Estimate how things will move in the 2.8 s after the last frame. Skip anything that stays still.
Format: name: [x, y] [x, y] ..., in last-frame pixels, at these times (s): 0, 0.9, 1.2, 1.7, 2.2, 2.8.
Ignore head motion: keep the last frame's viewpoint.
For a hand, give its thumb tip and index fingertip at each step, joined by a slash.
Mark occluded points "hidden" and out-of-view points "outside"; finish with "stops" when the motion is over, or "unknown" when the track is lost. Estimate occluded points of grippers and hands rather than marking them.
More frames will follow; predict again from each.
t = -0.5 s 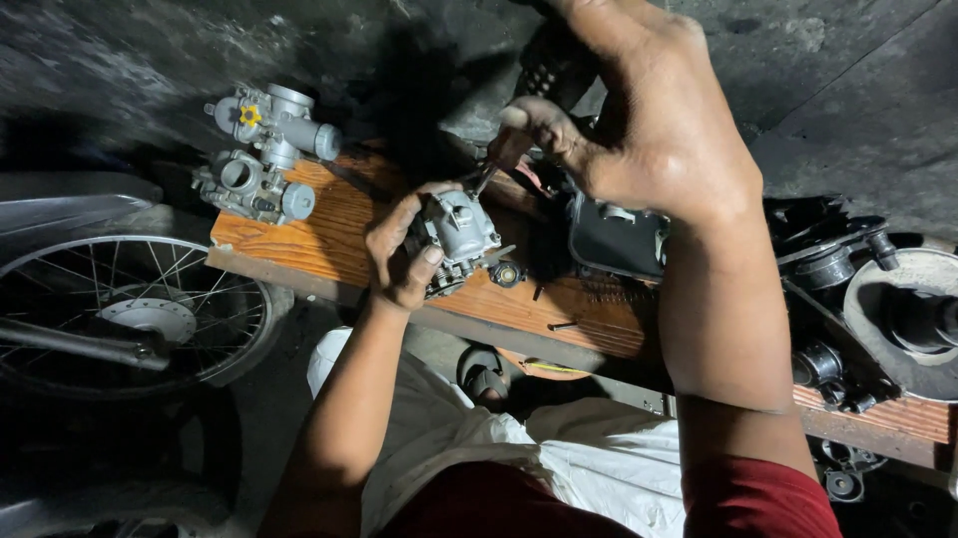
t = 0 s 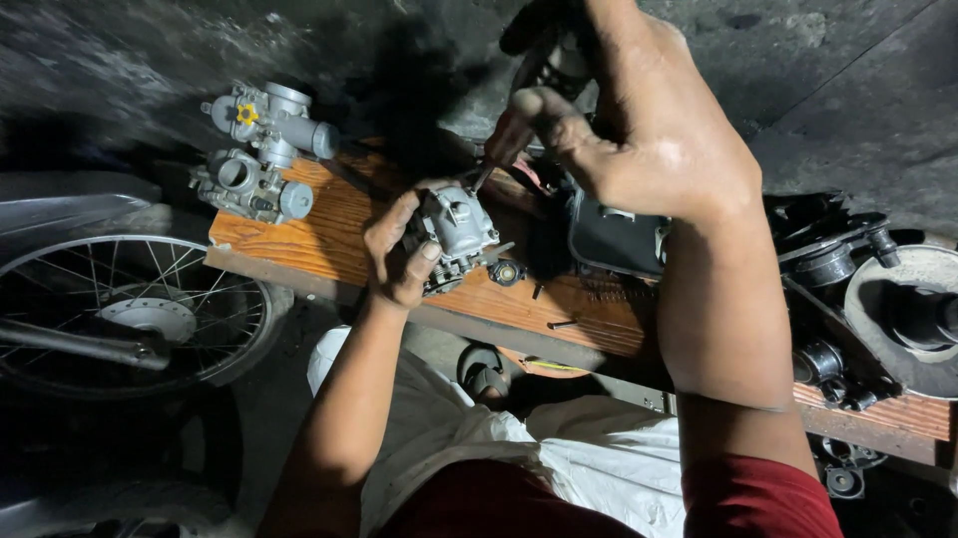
right hand: [558, 115]/outside [500, 80]/outside [515, 91]/[536, 14] [516, 88]/outside [514, 92]/[546, 29] [530, 83]/[558, 41]

